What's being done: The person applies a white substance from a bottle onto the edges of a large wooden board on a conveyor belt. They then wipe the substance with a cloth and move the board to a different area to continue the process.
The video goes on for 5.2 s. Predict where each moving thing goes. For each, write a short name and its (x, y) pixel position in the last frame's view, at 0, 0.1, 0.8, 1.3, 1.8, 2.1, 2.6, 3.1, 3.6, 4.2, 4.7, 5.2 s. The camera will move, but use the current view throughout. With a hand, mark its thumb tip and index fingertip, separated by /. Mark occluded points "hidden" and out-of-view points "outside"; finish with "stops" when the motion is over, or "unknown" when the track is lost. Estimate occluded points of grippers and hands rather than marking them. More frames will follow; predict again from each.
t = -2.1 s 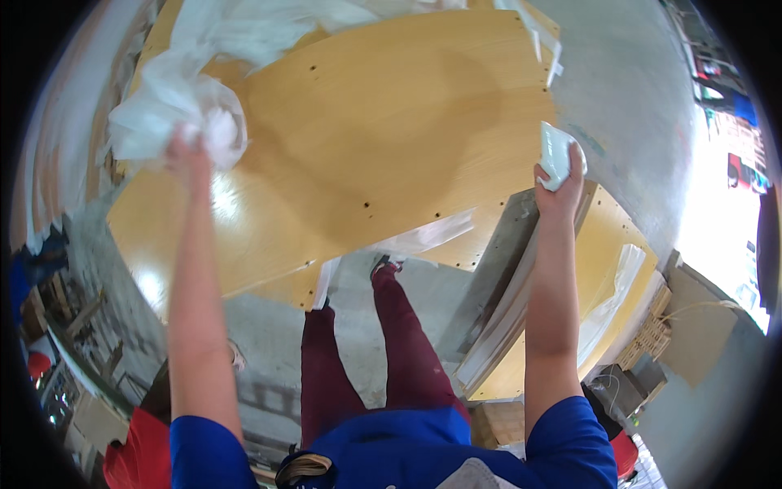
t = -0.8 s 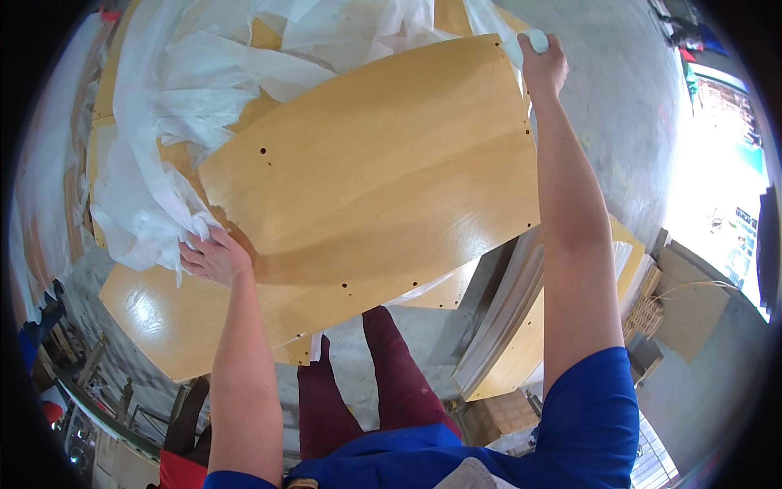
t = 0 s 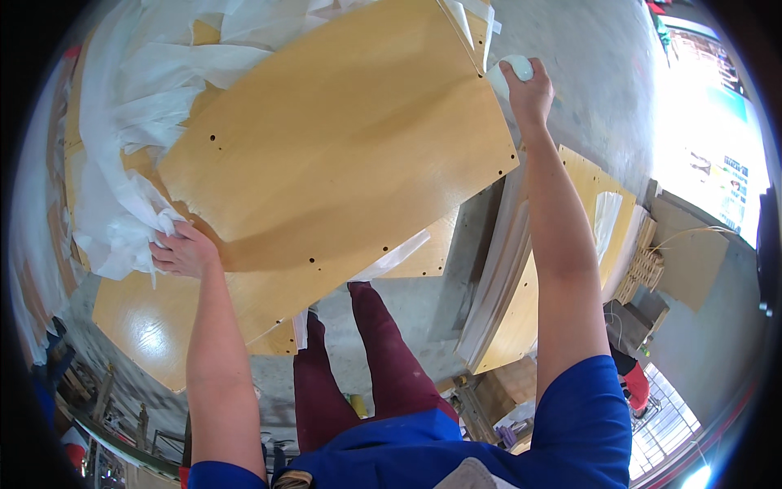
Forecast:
white glue piping bag: (513, 71) (514, 72) (526, 105) (538, 158) (525, 163) (343, 143) (228, 112) (229, 116) (270, 181) (338, 260) (344, 263) (351, 289)
white foam wrapping sheet: (122, 226) (123, 226) (123, 230) (123, 226) (117, 230) (117, 226) (136, 227) (134, 231) (138, 239) (134, 255) (130, 257) (125, 259)
left hand: (178, 221)/(157, 230) (177, 221)/(156, 230) (174, 219)/(154, 230) (172, 217)/(149, 229) (172, 217)/(151, 228) (183, 215)/(160, 221) (189, 211)/(164, 213) (189, 212)/(163, 214) (186, 210)/(162, 211) (181, 212)/(157, 217) unknown
right hand: (500, 60)/(520, 64) (501, 62)/(520, 66) (515, 96)/(532, 101) (532, 147)/(545, 150) (525, 147)/(534, 143) (331, 133)/(350, 118) (211, 118)/(233, 98) (212, 123)/(235, 103) (253, 184)/(275, 168) (324, 257)/(343, 249) (331, 261)/(348, 252) (336, 291)/(352, 279)

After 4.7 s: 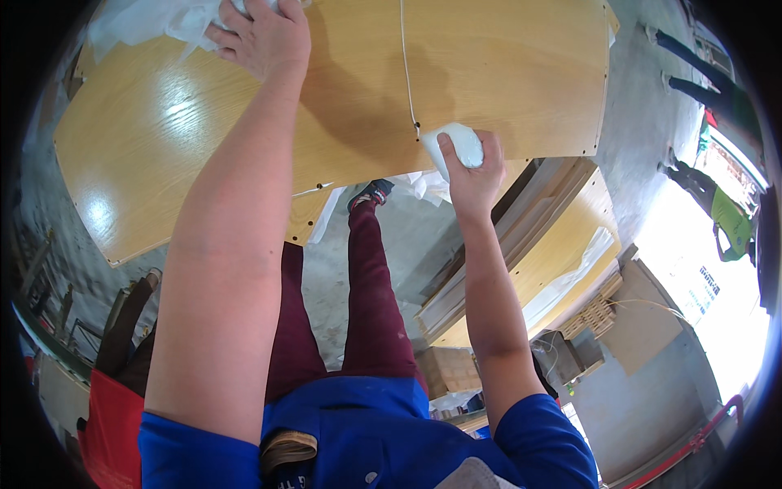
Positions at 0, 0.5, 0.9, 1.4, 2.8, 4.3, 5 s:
white glue piping bag: (455, 145) (446, 178) (356, 204) (444, 196) (562, 185) (570, 210) (505, 341)
white foam wrapping sheet: (170, 21) (162, 21) (163, 22) outside outside outside hidden
right hand: (442, 136)/(463, 138) (429, 172)/(449, 168) (346, 198)/(365, 193) (431, 186)/(446, 190) (565, 174)/(565, 185) (584, 213)/(578, 203) (531, 340)/(524, 333)

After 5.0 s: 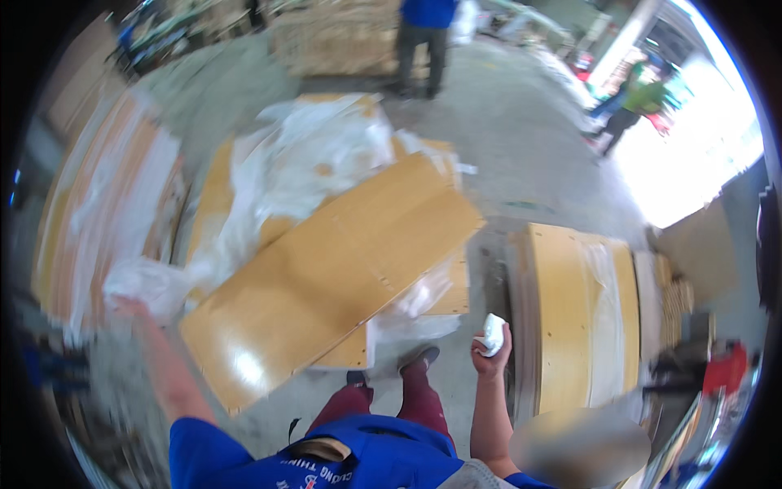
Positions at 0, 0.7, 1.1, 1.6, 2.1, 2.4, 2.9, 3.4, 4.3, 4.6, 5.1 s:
white glue piping bag: (491, 335) outside outside outside outside outside outside outside outside outside outside
white foam wrapping sheet: (149, 287) (546, 459) outside (588, 484) outside (611, 475) (653, 421) (651, 428) (670, 429) stops
left hand: (108, 278)/(110, 289) (530, 462)/(530, 446) outside (580, 480)/(580, 475) (580, 484)/(576, 483) (605, 470)/(609, 462) (653, 421)/(655, 416) (645, 430)/(647, 429) (652, 440)/(651, 439) (645, 477)/(643, 478) outside
right hand: (507, 322)/(495, 321) outside/(553, 488) outside outside outside outside outside outside outside outside outside

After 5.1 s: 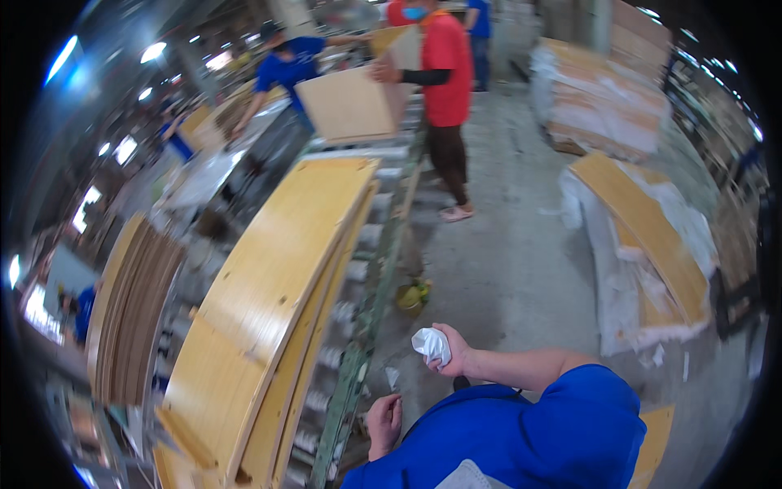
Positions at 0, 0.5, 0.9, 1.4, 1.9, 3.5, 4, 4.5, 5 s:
white glue piping bag: (431, 346) (476, 294) (529, 267) (590, 231) (575, 209) (460, 264) (438, 258) (435, 280) (401, 300)
left hand: (398, 403)/(397, 400) (422, 320)/(423, 316) (441, 277)/(444, 274) (463, 269)/(460, 270) (441, 347)/(436, 351) (476, 284)/(463, 280) (440, 266)/(434, 263) (445, 291)/(426, 289) (409, 309)/(397, 312)
right hand: (434, 324)/(424, 336) (483, 285)/(472, 285) (536, 268)/(524, 260) (596, 239)/(581, 232) (578, 213)/(562, 211) (456, 251)/(446, 266) (435, 251)/(431, 265) (440, 279)/(434, 284) (411, 298)/(407, 301)

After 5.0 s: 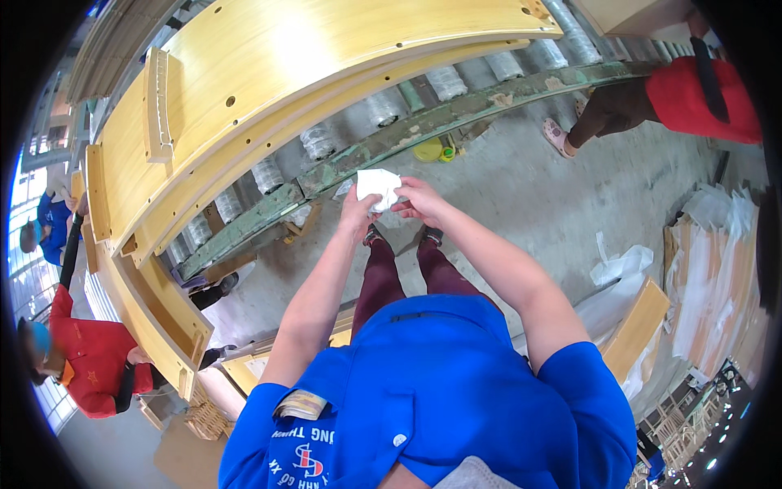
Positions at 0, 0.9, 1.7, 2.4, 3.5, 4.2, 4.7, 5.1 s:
white glue piping bag: (378, 188) (345, 179) stops
left hand: (381, 196)/(372, 181) (397, 245)/(397, 238) (435, 303)/(435, 297) (439, 295)/(440, 289) (425, 308)/(421, 293) (435, 313)/(428, 301) (439, 322)/(440, 302) (447, 312)/(448, 306)
right hand: (395, 191)/(391, 184) (462, 247)/(460, 247) (495, 314)/(490, 308) (464, 308)/(462, 300) (454, 297)/(451, 293) (443, 295)/(447, 290) (444, 304)/(446, 299) (468, 288)/(480, 287)

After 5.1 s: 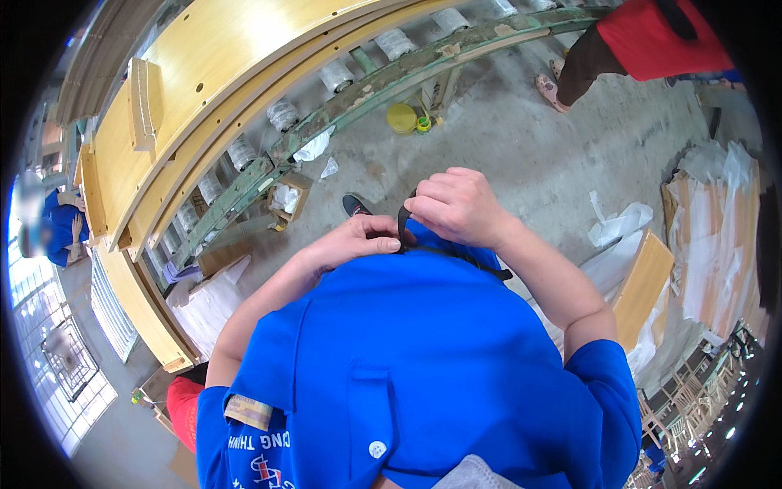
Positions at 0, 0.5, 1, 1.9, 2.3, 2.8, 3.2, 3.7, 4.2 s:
left hand: (403, 245)/(408, 243) (397, 239)/(394, 247) (397, 237)/(393, 240) (406, 240)/(402, 238) (419, 240)/(404, 239) (442, 232)/(416, 236) (449, 227)/(427, 235) (444, 231)/(419, 236) (393, 211)/(390, 211)
right hand: (420, 216)/(431, 212) (482, 222)/(492, 235) (492, 266)/(501, 289) (519, 291)/(531, 303) (476, 262)/(473, 248) (482, 256)/(488, 249) (487, 252)/(488, 245) (505, 267)/(501, 258) (510, 275)/(498, 255)

